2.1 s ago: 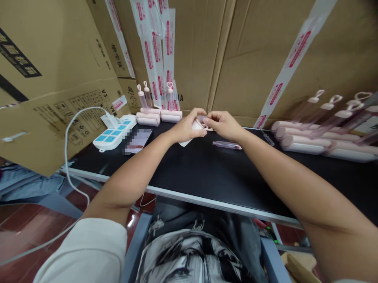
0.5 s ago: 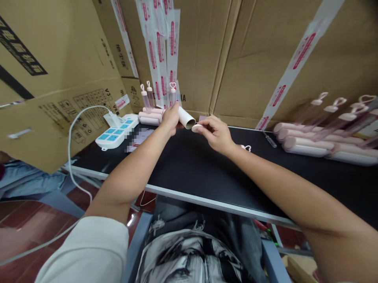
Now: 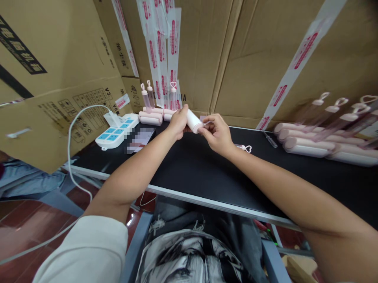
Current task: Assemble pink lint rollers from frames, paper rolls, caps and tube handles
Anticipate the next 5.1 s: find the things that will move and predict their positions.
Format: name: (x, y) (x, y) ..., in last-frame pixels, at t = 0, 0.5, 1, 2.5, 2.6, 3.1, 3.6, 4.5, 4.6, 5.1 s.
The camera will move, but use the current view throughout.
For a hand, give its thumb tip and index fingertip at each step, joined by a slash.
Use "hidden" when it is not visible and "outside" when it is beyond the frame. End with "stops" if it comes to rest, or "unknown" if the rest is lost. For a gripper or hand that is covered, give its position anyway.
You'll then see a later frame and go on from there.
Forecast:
white paper roll: (193, 121) (195, 117) (192, 118) (198, 119) (200, 119) (202, 122) (206, 124) (223, 139) (223, 138) (224, 135)
pink roller frame: (206, 124) (207, 126) (210, 127) (206, 138) (206, 137) (211, 136) (213, 134) (225, 145) (226, 145) (229, 138)
round pink end cap: (198, 128) (200, 125) (193, 132) (198, 134) (199, 134) (199, 137) hidden hidden hidden hidden
left hand: (188, 102)/(190, 110) (197, 103)/(194, 109) (200, 114)/(193, 105) (204, 112)/(199, 104) (205, 113)/(201, 105) (209, 117)/(206, 104) (216, 128)/(209, 107) (216, 144)/(232, 128) (215, 142)/(232, 129) (210, 139)/(231, 127)
right hand: (199, 128)/(200, 123) (196, 129)/(201, 113) (220, 130)/(217, 123) (214, 121)/(208, 119) (215, 119)/(211, 120) (219, 115)/(216, 112) (218, 116)/(214, 112) (229, 135)/(231, 141) (228, 136)/(233, 140) (227, 135)/(235, 138)

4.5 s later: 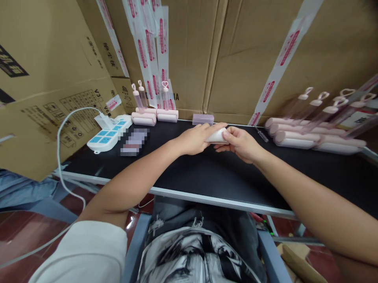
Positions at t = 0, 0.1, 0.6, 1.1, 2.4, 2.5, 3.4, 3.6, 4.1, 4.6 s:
white paper roll: (216, 136) (217, 135) (217, 133) (211, 130) (213, 135) (213, 135) (191, 130) (191, 129) (194, 132) (196, 134)
pink roller frame: (219, 142) (220, 142) (222, 135) (217, 133) (220, 130) (219, 131) (198, 132) (199, 132) (201, 136) (202, 139)
clear pink tube handle with heart loop: (219, 141) (219, 141) (219, 141) (219, 141) hidden hidden (218, 134) (217, 136) (216, 141) (215, 142)
left hand: (210, 141)/(225, 125) (209, 140)/(225, 126) (204, 137)/(223, 124) (202, 135)/(215, 122) (221, 138)/(217, 129) (221, 140)/(218, 122) (207, 122)/(200, 116) (207, 120)/(202, 115) (212, 128)/(205, 119) (214, 131)/(206, 121)
right hand: (222, 132)/(225, 138) (221, 133)/(226, 137) (219, 132)/(228, 135) (218, 133)/(221, 132) (216, 134)/(222, 131) (217, 134)/(221, 131) (220, 138)/(216, 135) (218, 141)/(213, 139) (215, 143)/(211, 144) (213, 144)/(210, 146)

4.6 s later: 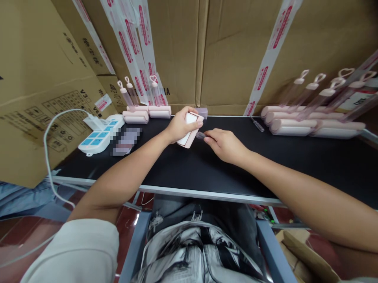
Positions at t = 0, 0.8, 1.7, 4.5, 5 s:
white paper roll: (187, 129) (196, 128) (201, 122) hidden hidden
pink roller frame: (193, 134) (202, 132) (207, 126) hidden (352, 133)
clear pink tube handle with heart loop: (202, 136) (210, 136) (216, 130) hidden hidden
translucent purple roller cover: (201, 112) (199, 111) (195, 115) hidden (349, 140)
left hand: (205, 125)/(197, 115) (195, 113)/(194, 107) (197, 120)/(193, 121) (202, 132)/(200, 135) (163, 110)/(158, 100)
right hand: (205, 138)/(203, 140) (206, 139)/(208, 142) (211, 134)/(211, 135) unknown

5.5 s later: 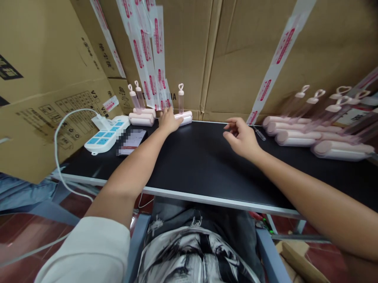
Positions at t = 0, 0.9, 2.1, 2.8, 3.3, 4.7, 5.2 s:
pink roller frame with tube handle: (182, 115) (211, 131) (221, 133) (233, 126) (216, 130) (190, 121) (196, 150)
translucent purple roller cover: (184, 120) (210, 139) (212, 135) (192, 127) stops
white paper roll: hidden (209, 138) (212, 135) (223, 126) (208, 131) (183, 121) (191, 144)
pink heart-loop handle cap: (181, 90) (229, 101) (266, 129) (280, 123) (263, 134) (237, 133) (226, 146)
left hand: (181, 119)/(173, 108) (203, 139)/(207, 122) (215, 135)/(209, 119) (188, 130)/(190, 120) (216, 122)/(210, 117) (195, 106)/(189, 109) (211, 146)/(207, 142)
right hand: (224, 135)/(225, 124) (219, 141)/(219, 133) (237, 127)/(228, 127) (249, 119)/(244, 120) (237, 133)/(231, 127) (230, 134)/(232, 129) (221, 142)/(221, 134)

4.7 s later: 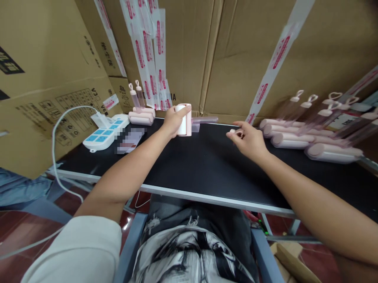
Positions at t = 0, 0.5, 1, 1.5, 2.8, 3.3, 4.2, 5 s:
pink roller frame with tube handle: (189, 120) (194, 149) (193, 158) (194, 159) (196, 156) stops
white paper roll: (182, 120) (189, 143) (194, 151) (195, 150) (202, 126) (209, 127) (205, 135) (202, 140)
pink heart-loop handle cap: (234, 134) (223, 146) hidden hidden (216, 155) stops
round pink end cap: hidden hidden hidden hidden (209, 137) (222, 136) (221, 139) (225, 145)
round pink end cap: hidden hidden hidden hidden (195, 114) (197, 119) hidden (184, 143)
left hand: (193, 106)/(188, 109) (209, 145)/(205, 142) (210, 160)/(204, 156) (208, 161)/(205, 157) (205, 116)/(196, 113) (208, 120)/(198, 117) (204, 137)/(192, 132) (186, 144)/(184, 140)
right hand: (227, 135)/(229, 130) (219, 142)/(218, 135) (208, 161)/(212, 149) (206, 162)/(212, 149) (212, 144)/(215, 138) (219, 138)/(215, 132) (219, 144)/(217, 138) (223, 146)/(220, 138)

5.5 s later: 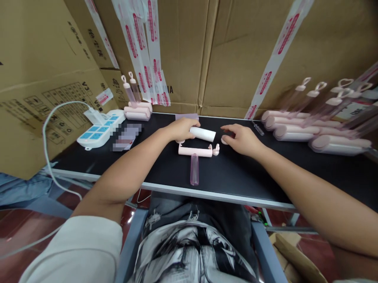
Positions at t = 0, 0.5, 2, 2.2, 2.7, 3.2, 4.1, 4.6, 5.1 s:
pink roller frame with tube handle: (196, 152) (196, 152) (196, 152) (196, 152) (194, 149) (178, 115) (158, 93) (163, 98) (200, 130)
white paper roll: (203, 134) (166, 102) (175, 112) stops
pink heart-loop handle cap: (216, 150) (216, 150) (216, 150) (216, 150) (214, 148) (213, 136) hidden hidden hidden
round pink end cap: (180, 141) (180, 141) (180, 141) (180, 141) (180, 141) (180, 141) (180, 139) (183, 129) hidden
left hand: (192, 137)/(199, 129) (167, 96)/(159, 84) (179, 110)/(171, 96) (180, 111)/(179, 108) (196, 152)/(191, 151) (187, 116)/(182, 109) (160, 89)/(169, 90) (166, 96)/(172, 95) (211, 124)/(210, 127)
right hand: (223, 137)/(219, 129) (219, 131)/(215, 125) (210, 121)/(207, 115) (217, 137)/(212, 133) (215, 149)/(213, 148) (214, 134)/(215, 128) (180, 142)/(183, 143) (192, 132)/(193, 131) (208, 141)/(206, 139)

